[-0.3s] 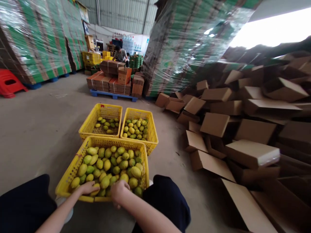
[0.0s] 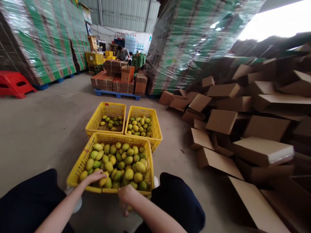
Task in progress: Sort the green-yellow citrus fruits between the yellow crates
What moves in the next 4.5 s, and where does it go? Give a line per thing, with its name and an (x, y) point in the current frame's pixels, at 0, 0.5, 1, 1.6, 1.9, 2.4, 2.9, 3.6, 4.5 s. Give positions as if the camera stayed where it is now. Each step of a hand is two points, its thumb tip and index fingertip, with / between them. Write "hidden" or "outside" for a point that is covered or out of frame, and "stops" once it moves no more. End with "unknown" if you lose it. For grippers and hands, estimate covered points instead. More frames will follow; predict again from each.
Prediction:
smooth yellow lemon: (103, 181) (113, 145) (114, 141) (112, 138) (112, 138) (118, 135) (121, 140) (118, 142) (115, 147)
large green-yellow lemon: hidden (134, 154) (138, 140) (136, 142) (133, 142) (133, 141) (135, 141) (130, 146) (127, 149)
left hand: (109, 176)/(103, 177) (110, 147)/(115, 141) (111, 137)/(119, 138) (108, 132)/(118, 136) (108, 132)/(118, 135) (121, 140)/(118, 127) (123, 146)/(122, 132) (123, 142)/(121, 138) (116, 137)/(120, 144)
right hand: (117, 213)/(121, 205) (129, 163)/(131, 149) (140, 137)/(135, 137) (137, 138)/(134, 138) (135, 138)/(130, 139) (130, 141)/(134, 138) (127, 146)/(137, 136) (128, 141)/(128, 141) (129, 138)/(124, 147)

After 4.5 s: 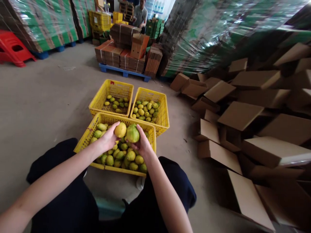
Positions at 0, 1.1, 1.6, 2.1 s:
smooth yellow lemon: (120, 130) (126, 121) (119, 131) (116, 131)
large green-yellow lemon: (133, 134) (143, 122) (132, 135) (127, 139)
left hand: (121, 120)/(126, 128) (127, 129)/(126, 115) (123, 120)/(117, 122) (114, 118)/(119, 119)
right hand: (137, 123)/(129, 132) (138, 128)/(148, 120) (127, 131)/(131, 129) (124, 135)/(127, 132)

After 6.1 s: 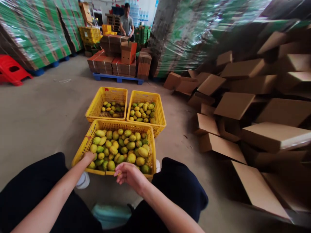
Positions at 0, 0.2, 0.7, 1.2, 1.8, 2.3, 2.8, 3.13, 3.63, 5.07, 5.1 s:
small green-yellow lemon: hidden hidden (141, 171) (132, 165) (134, 165) (137, 159) (138, 128) (133, 131) (133, 127) hidden hidden
large bumpy yellow-green lemon: hidden hidden (109, 135) (109, 135) (110, 135) (118, 129) (116, 126) (115, 125) (114, 129) (117, 139) (118, 139)
left hand: (100, 166)/(98, 160) (106, 160)/(105, 154) (115, 149)/(118, 148) (117, 146)/(116, 143) (118, 140)/(115, 133) (121, 134)/(117, 125) (110, 117)/(121, 123) (111, 120)/(120, 120) (122, 137)/(118, 122) unknown
right hand: (120, 169)/(116, 170) (125, 163)/(123, 163) (137, 153)/(136, 155) (134, 159)/(132, 159) (135, 166)/(132, 160) (135, 158)/(137, 154) (138, 128)/(137, 127) (130, 135)/(137, 127) (127, 133)/(136, 123) (109, 148)/(119, 131) (109, 148)/(119, 131)

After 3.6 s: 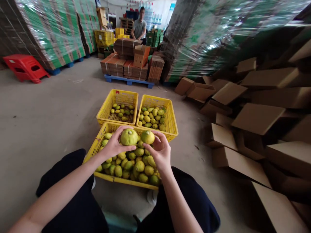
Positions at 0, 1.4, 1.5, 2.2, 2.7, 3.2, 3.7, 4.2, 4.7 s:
small green-yellow lemon: (148, 137) hidden hidden (136, 136) (136, 141) (141, 148) (131, 146) (131, 143) (133, 140)
large bumpy yellow-green lemon: (129, 138) (130, 147) (130, 147) (151, 138) (150, 142) (152, 154) (144, 148) (143, 144) (144, 138)
right hand: (142, 143)/(151, 133) (121, 157)/(131, 138) (121, 156)/(131, 138) (144, 143)/(152, 130) (151, 152)/(150, 135) (150, 156)/(150, 148) (146, 140)/(139, 153) (148, 137)/(141, 149) (148, 136)/(141, 137)

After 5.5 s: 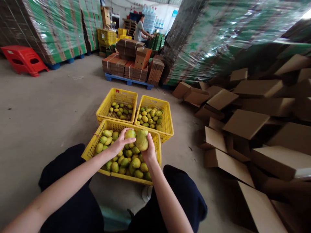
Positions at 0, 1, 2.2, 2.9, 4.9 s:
small green-yellow lemon: (130, 135) (129, 137) (128, 138) (130, 116) hidden
large bumpy yellow-green lemon: (142, 140) (139, 144) (139, 145) (155, 149) hidden
left hand: (135, 139)/(132, 130) (134, 136)/(130, 133) (124, 129)/(130, 130) (116, 126)/(115, 128) (113, 149)/(110, 148)
right hand: (147, 133)/(144, 134) (144, 134)/(143, 136) (146, 136)/(140, 137) (159, 143)/(154, 142) (142, 139)/(143, 140)

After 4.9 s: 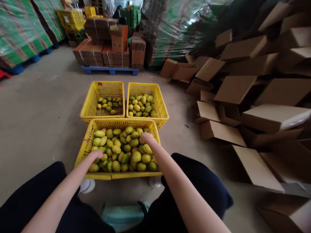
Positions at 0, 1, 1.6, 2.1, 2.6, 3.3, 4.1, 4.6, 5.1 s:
yellow-green lemon: hidden hidden (116, 152) (118, 124) (116, 131) (121, 140) (121, 149) (114, 133) (114, 131)
bumpy green lemon: hidden hidden hidden (134, 123) (136, 136) (138, 141) (134, 136) stops
left hand: (109, 150)/(106, 149) (117, 141)/(120, 142) (116, 146)/(119, 149) (120, 126)/(117, 122) (118, 136)/(117, 121) (127, 143)/(125, 130) (119, 137)/(124, 140) (109, 125)/(113, 126) (108, 122)/(114, 124)
right hand: (138, 131)/(139, 131) (127, 143)/(128, 141) (128, 135)/(129, 128) (133, 133)/(134, 119) (130, 148)/(137, 129) (138, 134)/(134, 130) unknown

